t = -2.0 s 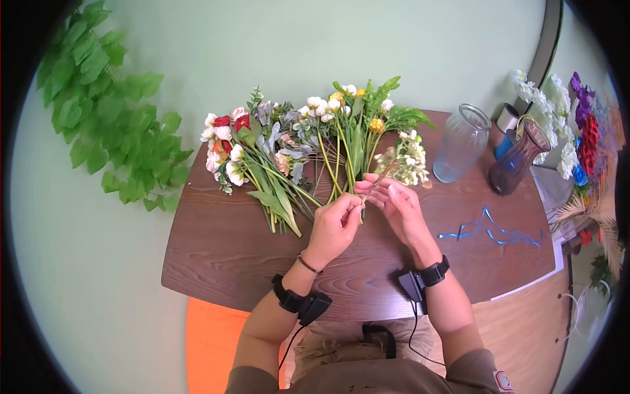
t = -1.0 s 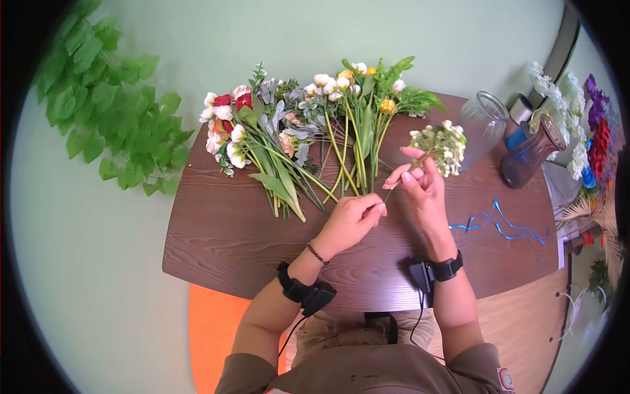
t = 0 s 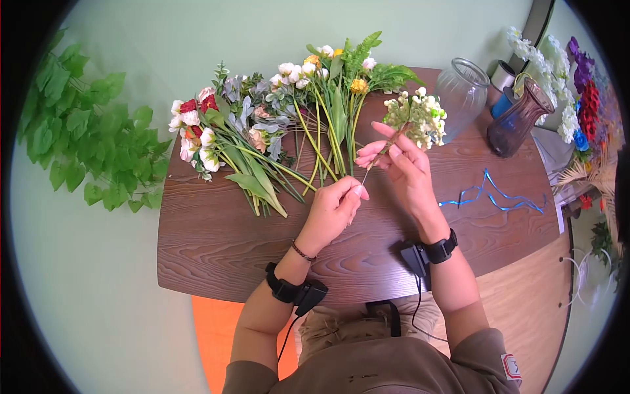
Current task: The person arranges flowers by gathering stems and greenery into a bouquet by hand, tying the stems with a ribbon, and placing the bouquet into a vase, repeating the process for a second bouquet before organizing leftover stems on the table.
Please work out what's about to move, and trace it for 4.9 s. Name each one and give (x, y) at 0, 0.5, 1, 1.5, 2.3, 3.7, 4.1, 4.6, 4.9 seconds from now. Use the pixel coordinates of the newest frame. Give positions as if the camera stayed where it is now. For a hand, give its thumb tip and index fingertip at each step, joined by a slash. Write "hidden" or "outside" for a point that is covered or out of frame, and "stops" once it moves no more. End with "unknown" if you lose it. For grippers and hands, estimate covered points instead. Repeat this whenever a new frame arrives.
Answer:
white berry sprig: (412, 121) (409, 116) (407, 115) (408, 115) (417, 118) (425, 122) (426, 122) (434, 119) (434, 119)
single white flower with thin green stem: hidden hidden hidden hidden hidden (220, 142) (217, 140) (217, 130) (224, 124)
left hand: (359, 188)/(363, 199) (365, 192)/(368, 208) (363, 190)/(368, 205) (364, 190)/(368, 204) (364, 192)/(368, 204) (280, 164)/(270, 178) (272, 156)/(269, 164) (258, 153)/(262, 158) (266, 156)/(268, 159)
right hand: (395, 146)/(376, 126) (392, 146)/(374, 130) (391, 148)/(376, 142) (390, 148)/(375, 139) (390, 151)/(382, 150) (415, 139)/(397, 153) (416, 141)/(396, 152) (424, 137)/(403, 149) (424, 138)/(404, 149)

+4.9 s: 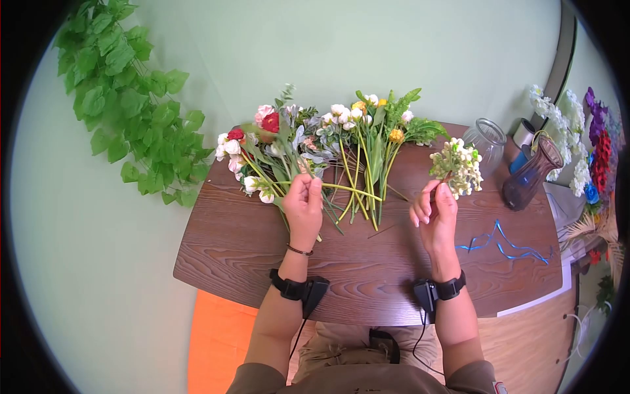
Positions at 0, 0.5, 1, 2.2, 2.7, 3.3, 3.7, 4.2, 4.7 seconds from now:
white berry sprig: (455, 169) (453, 170) (464, 172) (450, 176) (458, 172) (458, 172) (463, 173) (451, 188) (445, 202)
single white flower with thin green stem: (285, 146) (365, 129) (434, 172) (430, 185) (441, 168) (438, 170) (438, 172) (423, 191) (398, 221)
white peony stem: (273, 184) (273, 184) (273, 184) (273, 184) (272, 192) (278, 188) (375, 161) (390, 170) (399, 169)
red daisy-like flower: (271, 123) (327, 107) stops
left hand: (316, 180)/(317, 184) (356, 197)/(352, 198) (378, 217)/(376, 213) (382, 232)/(375, 229) (304, 182)/(304, 185) (315, 184)/(313, 189) (352, 200)/(344, 193) (377, 217)/(382, 205) (379, 221)/(386, 209)
right hand: (446, 184)/(429, 191) (443, 184)/(425, 190) (447, 185)/(425, 174) (430, 198)/(410, 184) (445, 187)/(427, 177) (440, 190)/(426, 184) (442, 189)/(420, 188) (421, 204)/(401, 198) (405, 219)/(395, 212)

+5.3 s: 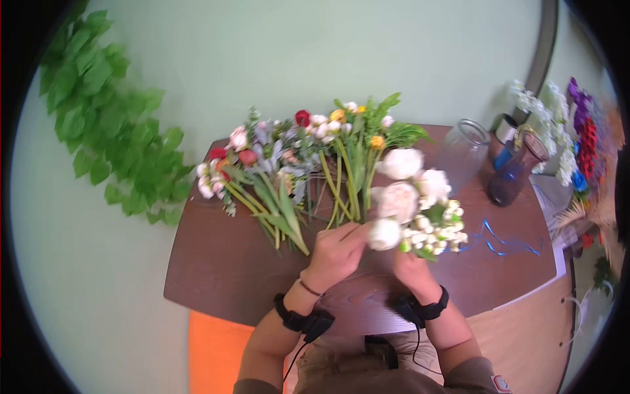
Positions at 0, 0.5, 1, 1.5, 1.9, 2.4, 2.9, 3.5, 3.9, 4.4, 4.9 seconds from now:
white berry sprig: (433, 230) (452, 218) (443, 198) (454, 199) (447, 211) (437, 228) (451, 228) (442, 202) (437, 197) stops
white peony stem: (402, 192) (409, 192) (410, 182) (423, 171) (419, 178) (379, 189) (394, 188) (397, 171) (390, 172) stops
red tulip with broad leaves: (275, 197) (275, 197) (272, 192) (288, 178) (376, 199) (391, 213) (418, 204) (407, 199) stops
left hand: (361, 241)/(370, 229) (307, 199)/(300, 191) (286, 200)/(277, 199) (305, 198)/(301, 197) (366, 235)/(366, 230) (372, 242)/(374, 234) (364, 237)/(364, 227) (298, 201)/(287, 186) (299, 201)/(286, 184) (289, 193)/(276, 181) (298, 193)/(290, 185)
right hand: (391, 245)/(381, 230) (402, 219)/(392, 221) (410, 214)/(400, 217) (415, 208)/(401, 211) (404, 214)/(390, 213) (381, 243)/(377, 228) (396, 228)/(384, 229) (408, 210)/(396, 216) stops

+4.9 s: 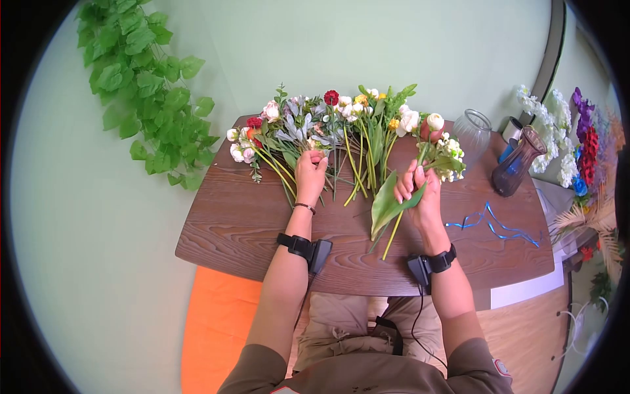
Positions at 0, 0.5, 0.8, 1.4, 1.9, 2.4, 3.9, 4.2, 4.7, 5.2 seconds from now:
white berry sprig: (447, 159) (447, 157) (448, 157) (466, 164) (448, 195) (441, 213) (474, 167) (473, 174) (465, 203) (463, 200)
white peony stem: (408, 132) (407, 130) (407, 129) (434, 122) (408, 136) (387, 158) (432, 125) (429, 129) (415, 148) (424, 141)
red tulip with broad leaves: (419, 158) (420, 155) (421, 153) (446, 143) (422, 152) (416, 177) (455, 128) (451, 133) (440, 165) (444, 157)
red daisy-like flower: (332, 98) (333, 97) (335, 97) (387, 150) (403, 186) (387, 207) (451, 152) (445, 160) (425, 202) (424, 184)
pale pink peony stem: (345, 113) (345, 113) (345, 113) (345, 113) (345, 113) (345, 113) (344, 109) (377, 79) (345, 148) (349, 134)
left hand: (324, 159)/(317, 152) (343, 165)/(332, 149) (347, 166)/(341, 156) (379, 182)/(386, 183) (386, 198)/(394, 192) (388, 206)/(394, 194) (357, 141)/(355, 140) (376, 136)/(373, 133) (398, 153)/(401, 149) (406, 164)/(409, 159)

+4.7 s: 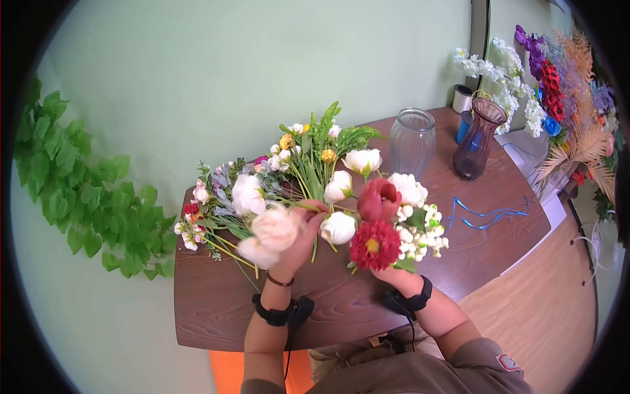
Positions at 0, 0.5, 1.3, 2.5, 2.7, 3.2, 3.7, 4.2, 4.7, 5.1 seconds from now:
white berry sprig: (420, 232) (417, 230) (406, 228) hidden hidden hidden hidden hidden hidden (427, 206)
white peony stem: (345, 193) (353, 180) (349, 169) (364, 168) (356, 170) (357, 168) (356, 168) (354, 169) (355, 167) (350, 168)
red tulip with broad leaves: (379, 201) (382, 189) (373, 179) (396, 169) (390, 170) (391, 167) (389, 168) (388, 167) (388, 167) (382, 168)
red daisy-like flower: (375, 245) (369, 225) (346, 201) (385, 186) (377, 188) (379, 184) (377, 187) (376, 186) (373, 184) (364, 189)
pale pink peony stem: (270, 225) (265, 212) (361, 253) (425, 238) (422, 239) (424, 235) (421, 237) (419, 235) (417, 233) (408, 237)
left hand: (323, 214)/(324, 209) (332, 228)/(335, 220) (336, 242)/(349, 228) (321, 220)/(317, 217) (321, 219)/(316, 208) (317, 221)/(311, 208) (298, 209)/(298, 202) (294, 206)/(293, 201) (330, 210)/(324, 194) (307, 204)/(301, 193)
right hand: (358, 251)/(348, 236) (365, 246)/(352, 232) (350, 262)/(344, 247) (370, 224)/(362, 227) (366, 224)/(360, 234) (366, 223)/(361, 233) (366, 225)/(360, 232) (366, 223)/(361, 232) stops

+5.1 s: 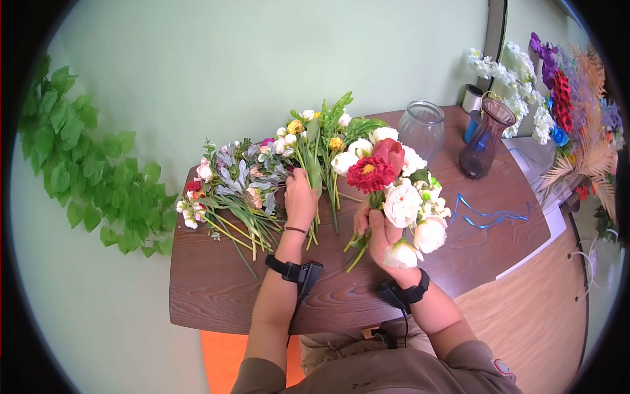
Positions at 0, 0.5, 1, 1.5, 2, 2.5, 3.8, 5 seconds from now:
white peony stem: (356, 153) (367, 146) (372, 144) (364, 145) hidden hidden hidden hidden
red tulip with broad leaves: (389, 156) (399, 149) (403, 145) hidden hidden hidden hidden hidden
red daisy-like flower: (369, 174) (383, 164) (390, 157) hidden hidden hidden hidden hidden
pale pink peony stem: (409, 228) (422, 215) (427, 210) (428, 223) (436, 214) (437, 213) (440, 207) (440, 206)
blush white peony stem: (286, 149) (265, 107) (324, 111) (398, 168) (404, 158) (401, 158) (403, 155) (406, 153)
green fern sprig: (361, 129) (361, 129) (361, 129) (361, 129) (361, 129) (361, 129) (239, 92) (174, 127)
yellow pompom flower: (336, 144) (336, 144) (336, 144) (336, 144) (336, 144) (336, 144) (265, 124) (217, 129)
left hand: (310, 188)/(305, 176) (288, 174)/(287, 170) (318, 206)/(318, 207) (352, 231)/(346, 233) (363, 231)/(354, 234) (335, 182)/(326, 184) (279, 165)/(285, 169) (254, 165)/(261, 163)
right hand: (370, 211)/(367, 221) (376, 201)/(368, 210) (380, 199)/(373, 207) (375, 203)/(370, 208) (380, 199)/(372, 198) (388, 197)/(380, 196) stops

